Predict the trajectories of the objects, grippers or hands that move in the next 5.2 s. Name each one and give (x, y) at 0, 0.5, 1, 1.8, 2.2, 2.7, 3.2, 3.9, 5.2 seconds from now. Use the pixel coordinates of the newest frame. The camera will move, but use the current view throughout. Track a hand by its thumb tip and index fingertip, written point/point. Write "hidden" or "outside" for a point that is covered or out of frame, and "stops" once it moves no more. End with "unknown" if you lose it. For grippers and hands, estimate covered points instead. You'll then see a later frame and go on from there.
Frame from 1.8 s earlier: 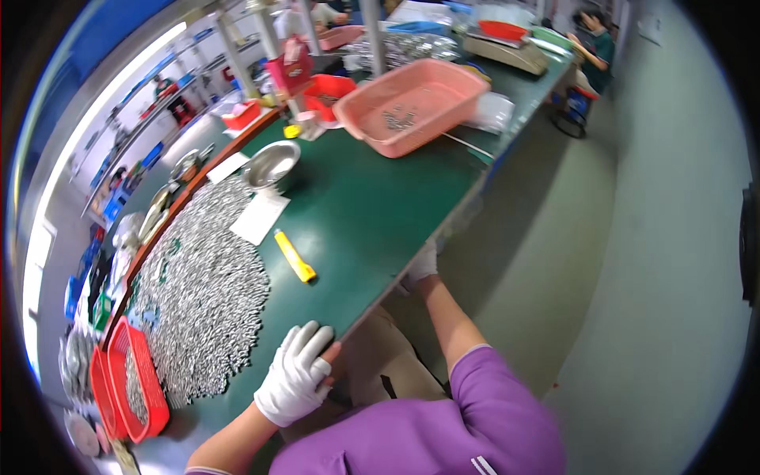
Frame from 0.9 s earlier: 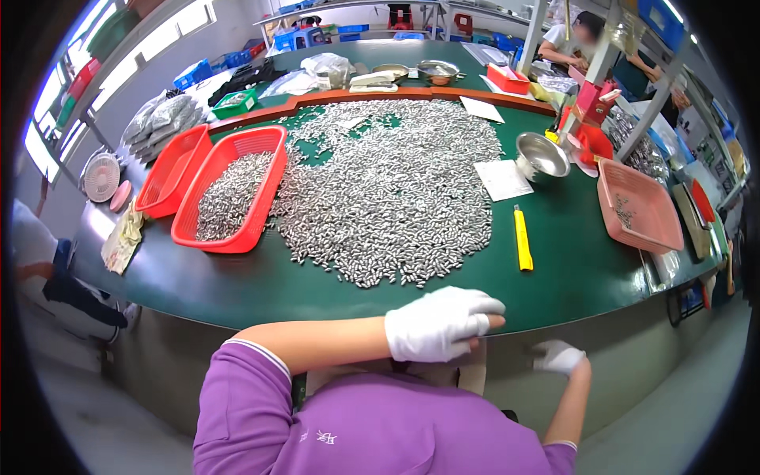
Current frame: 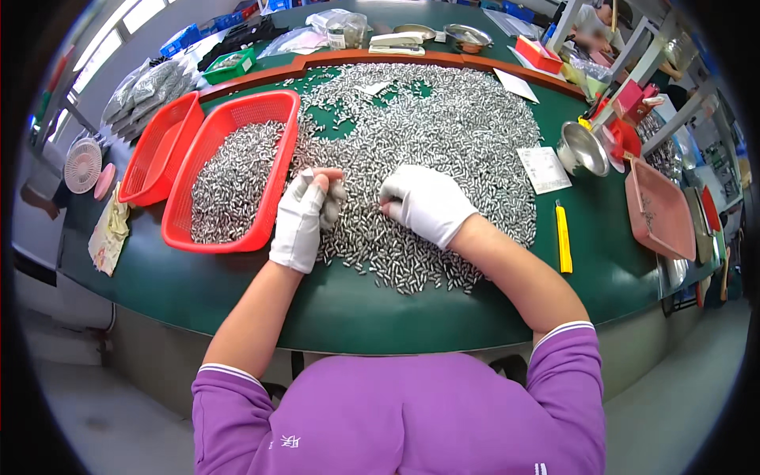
left hand: (323, 174)/(338, 175) (361, 210)/(359, 208) (357, 205)/(360, 211) (351, 201)/(357, 210) (345, 202)/(349, 203) (318, 183)/(329, 202) (327, 188)/(327, 186) (354, 199)/(359, 204) (352, 207)/(353, 205)
right hand: (384, 209)/(388, 205) (369, 215)/(367, 209) (369, 212)/(363, 204) (383, 206)/(379, 197) (386, 220)/(388, 213) (399, 210)/(403, 206) (378, 208)/(379, 202) (388, 205)/(384, 192) (366, 208)/(363, 194)

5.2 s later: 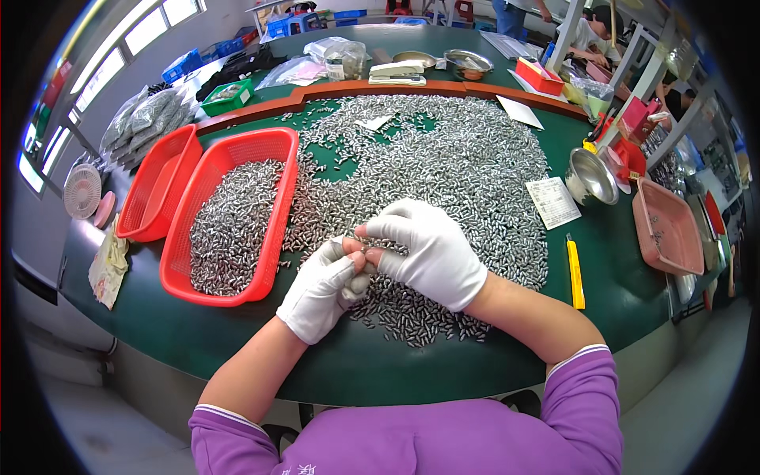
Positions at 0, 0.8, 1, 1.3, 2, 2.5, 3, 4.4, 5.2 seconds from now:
yellow utility knife: (575, 273) (575, 273) (575, 273) (575, 273) (575, 273) (575, 273) (575, 273) (564, 277) (385, 363)
left hand: (355, 254)/(357, 250) (359, 256)/(359, 253) (359, 257)/(357, 255) (359, 257)/(356, 257) (357, 256)/(354, 250) (352, 257)/(342, 252) (343, 250)/(335, 245) (335, 352)/(331, 343) (337, 348)/(334, 344)
right hand: (371, 255)/(367, 240) (375, 256)/(374, 244) (376, 260)/(377, 248) (378, 259)/(386, 253) (376, 245)/(377, 234) (366, 255)/(377, 248) (355, 249)/(365, 242) (568, 290)/(562, 275) (397, 379)/(379, 352)

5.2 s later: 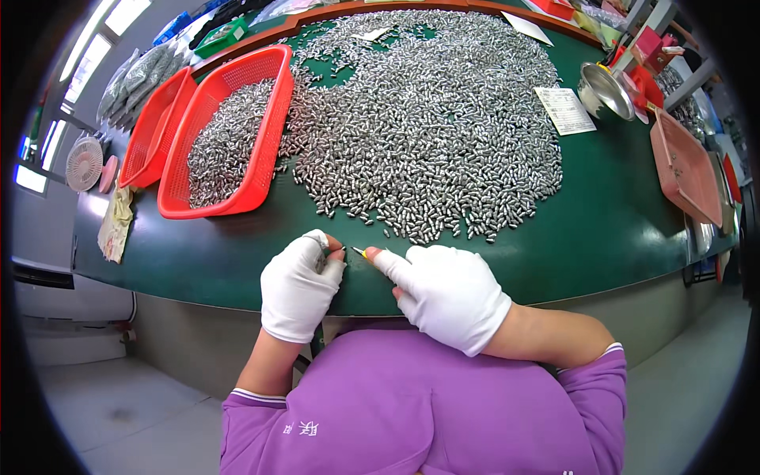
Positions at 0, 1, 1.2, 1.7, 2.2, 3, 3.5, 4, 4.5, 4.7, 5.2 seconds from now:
yellow utility knife: (386, 266) (386, 274) (385, 273) (602, 158) (605, 186) stops
left hand: (337, 256)/(333, 251) (338, 259)/(332, 260) (334, 260)/(329, 257) (292, 197)/(293, 202) (304, 126)/(312, 115) (335, 149)/(346, 143) (349, 153)/(346, 156) (342, 149)/(351, 154) (343, 160)/(352, 154) (342, 158)/(352, 154) (341, 150)/(346, 154)
right hand: (400, 286)/(379, 256) (395, 286)/(370, 256) (393, 285)/(369, 256) (596, 169)/(599, 126) (502, 125)/(496, 106) (365, 142)/(368, 129) (361, 157)/(342, 141) (381, 144)/(386, 142) (372, 137)/(379, 132) (368, 143)/(376, 139) (357, 155)/(358, 137)

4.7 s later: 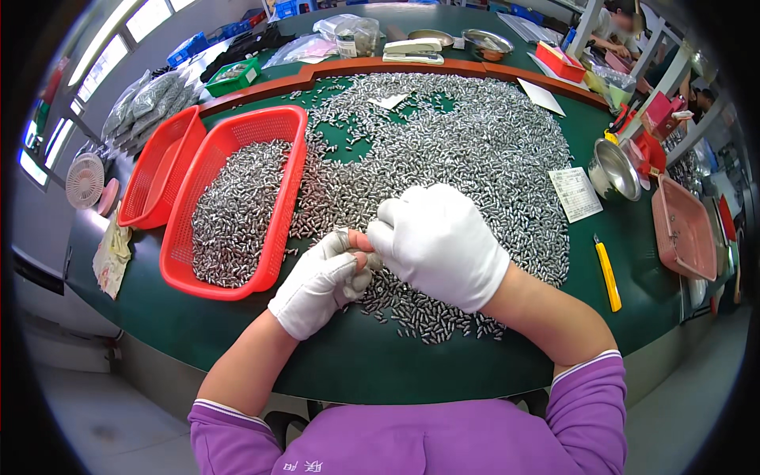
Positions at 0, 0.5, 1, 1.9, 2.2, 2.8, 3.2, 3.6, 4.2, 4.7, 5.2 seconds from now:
yellow utility knife: (608, 275) (608, 275) (608, 275) (608, 275) (608, 275) (608, 275) (608, 275) (608, 275) (608, 275) (473, 347) (390, 361)
left hand: (360, 256)/(368, 246) (359, 246)/(362, 247) (355, 240)/(361, 243) (359, 247)/(364, 241) (357, 243)/(360, 243) (360, 247)/(360, 245) (364, 249)/(358, 247) (354, 243)/(352, 241) (343, 253)/(336, 249) (344, 346)/(339, 340) (347, 347)/(342, 345)
right hand: (387, 243)/(396, 241) (375, 253)/(378, 237) (381, 248)/(377, 234) (368, 243)/(360, 236) (393, 238)/(392, 224) (374, 248)/(377, 240) (373, 252)/(385, 242) (421, 180)/(430, 173) (604, 257)/(619, 238) (483, 355)/(477, 331) (402, 372)/(380, 342)

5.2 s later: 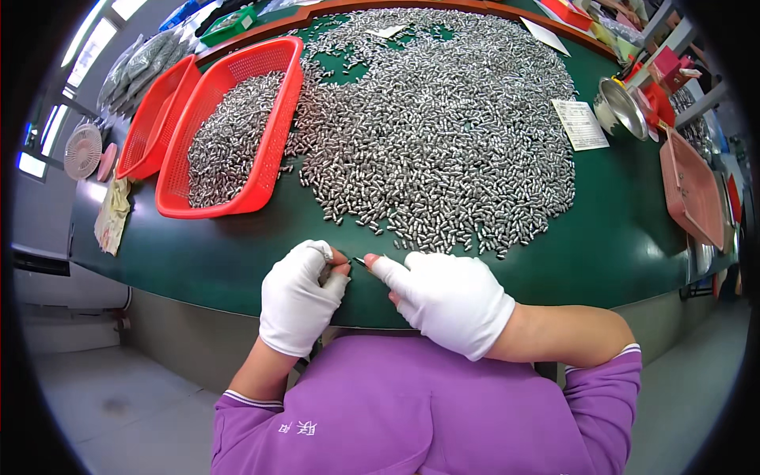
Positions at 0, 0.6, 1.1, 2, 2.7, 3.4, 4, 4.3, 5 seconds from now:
yellow utility knife: (386, 277) (380, 282) (379, 281) hidden (594, 181) stops
left hand: (342, 268)/(337, 265) (342, 267)/(336, 266) (343, 270)/(336, 267) (342, 122)/(344, 121) (370, 157)/(374, 154) (381, 161)/(383, 167) (376, 156)/(382, 164) (379, 164)/(387, 162) (374, 156)/(381, 159)
right hand: (400, 294)/(377, 259) (396, 297)/(375, 264) (396, 297)/(371, 264) (560, 157)/(562, 138) (402, 146)/(400, 135) (421, 154)/(423, 144) (422, 152)/(427, 146) (395, 153)/(400, 145) (416, 141)/(412, 126)

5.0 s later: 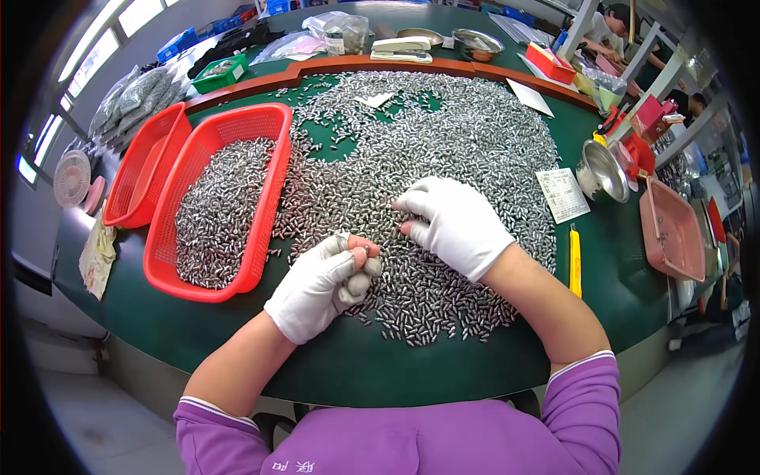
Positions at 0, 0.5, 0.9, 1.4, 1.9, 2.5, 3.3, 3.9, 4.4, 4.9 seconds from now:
right hand: (403, 227)/(399, 211) (414, 231)/(421, 220) (385, 241)/(387, 232) (395, 235)/(390, 212) (414, 230)/(419, 226) (401, 240)/(402, 230) (371, 253)/(365, 242) (397, 237)/(402, 232) (386, 247)/(383, 233) (395, 239)/(397, 230)

